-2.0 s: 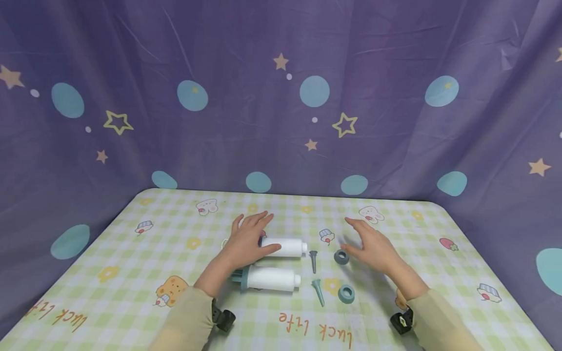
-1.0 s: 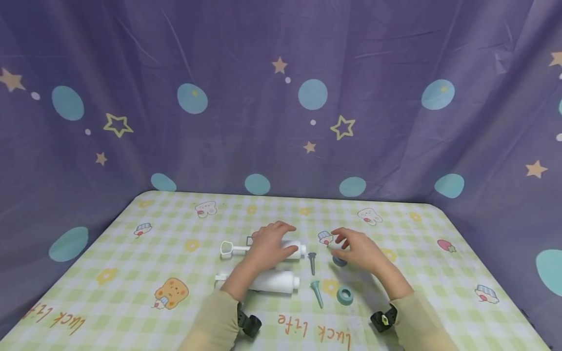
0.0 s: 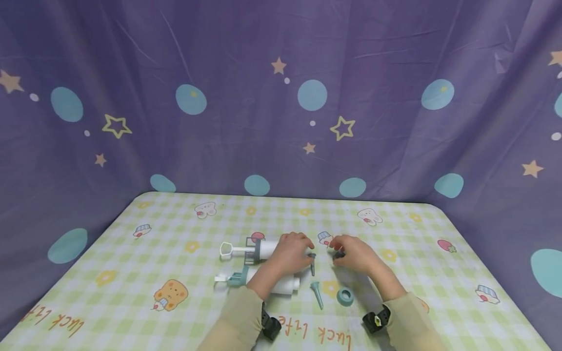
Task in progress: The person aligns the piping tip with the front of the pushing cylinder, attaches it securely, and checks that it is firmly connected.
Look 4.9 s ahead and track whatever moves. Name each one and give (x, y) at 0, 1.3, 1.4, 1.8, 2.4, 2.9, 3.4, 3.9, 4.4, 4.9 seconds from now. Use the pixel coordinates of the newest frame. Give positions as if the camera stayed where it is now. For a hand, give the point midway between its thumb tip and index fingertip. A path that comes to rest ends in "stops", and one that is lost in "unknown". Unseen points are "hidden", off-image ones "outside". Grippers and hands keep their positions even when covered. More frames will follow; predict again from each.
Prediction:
gray piping tip: (313, 263) (313, 262) (313, 261) (312, 257) (314, 250) (311, 238) (309, 230) (307, 230) (310, 233) (313, 235)
gray coupler ring: (339, 256) (334, 255) (333, 254) (333, 253) (330, 246) (325, 238) (320, 235) (318, 236) stops
left hand: (308, 254) (307, 252) (308, 251) (307, 246) (305, 242) (299, 232) (296, 225) (295, 226) (300, 229) (303, 233)
right hand: (325, 255) (329, 253) (329, 253) (330, 251) (324, 246) (318, 237) (314, 236) (312, 238) stops

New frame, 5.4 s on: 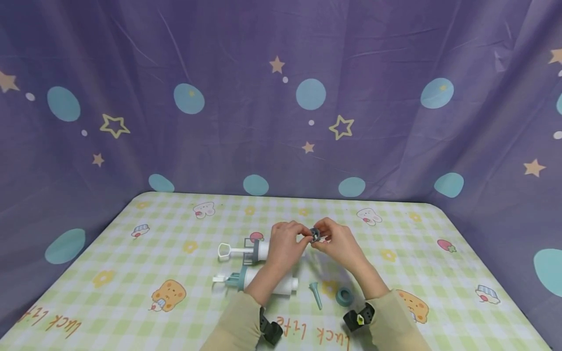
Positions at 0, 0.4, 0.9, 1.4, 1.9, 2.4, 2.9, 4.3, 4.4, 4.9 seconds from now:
white piping syringe with gray handle: (266, 251) (266, 251) (266, 251) (266, 251) (266, 250) (263, 244) (261, 231) (266, 226) stops
left hand: (305, 236) (307, 238) (304, 236) (296, 239) (284, 252) (283, 243) (279, 230) (288, 229) stops

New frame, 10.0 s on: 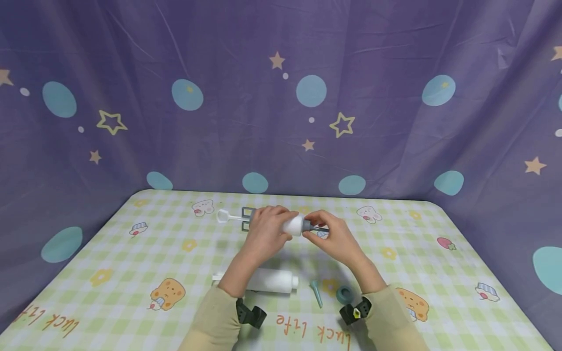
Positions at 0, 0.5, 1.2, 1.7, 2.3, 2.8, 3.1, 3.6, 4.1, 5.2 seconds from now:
white piping syringe with gray handle: (265, 221) (265, 221) (265, 221) (265, 221) (265, 221) (266, 221) (266, 221) (266, 221) (266, 221) (268, 235)

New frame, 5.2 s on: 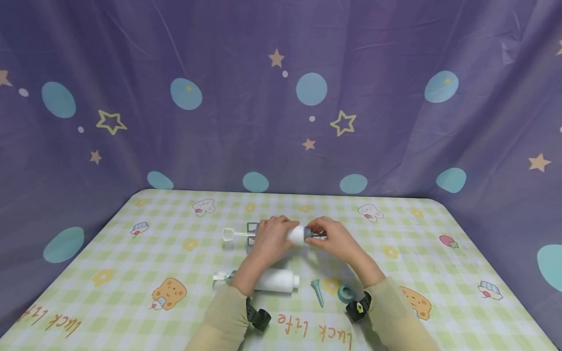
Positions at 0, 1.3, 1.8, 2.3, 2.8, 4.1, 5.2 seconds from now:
gray piping tip: (319, 235) (317, 245) stops
gray coupler ring: (307, 234) (307, 246) stops
teal piping tip: (318, 292) (318, 292) (318, 292) (318, 292) (319, 293) (310, 247) (310, 246)
teal coupler ring: (346, 293) (346, 293) (346, 293) (346, 293) (345, 291) (322, 254) (311, 246)
left hand: (291, 234) (289, 244) (295, 245) (306, 273) (307, 282) (293, 247) (298, 248)
right hand: (299, 235) (300, 245) (320, 244) (330, 279) (334, 295) (312, 253) (303, 247)

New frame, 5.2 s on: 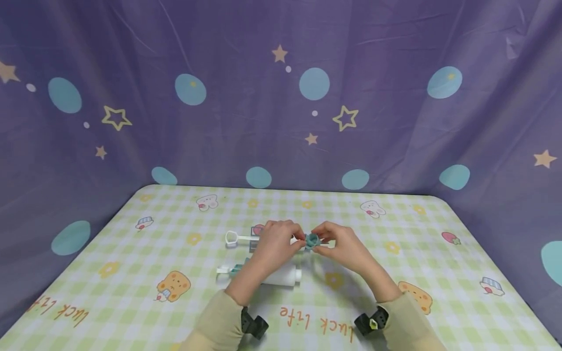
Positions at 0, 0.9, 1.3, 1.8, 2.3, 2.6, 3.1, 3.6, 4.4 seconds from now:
white piping syringe with teal handle: (263, 275) (263, 275) (263, 275) (263, 273) (264, 272) (267, 260) (269, 252) (267, 250) (268, 246)
teal piping tip: (312, 241) (310, 245) (310, 254) (311, 268) (312, 269) (313, 258) (320, 249) (321, 247) (321, 244)
teal coupler ring: (313, 241) (309, 246) (308, 254) (308, 268) (308, 270) (311, 258) (314, 249) (311, 246) (310, 244)
left hand: (299, 243) (300, 244) (291, 254) (282, 274) (284, 271) (288, 259) (293, 250) stops
right hand: (305, 242) (300, 245) (302, 255) (302, 267) (302, 269) (304, 259) (303, 249) (301, 246) (301, 244)

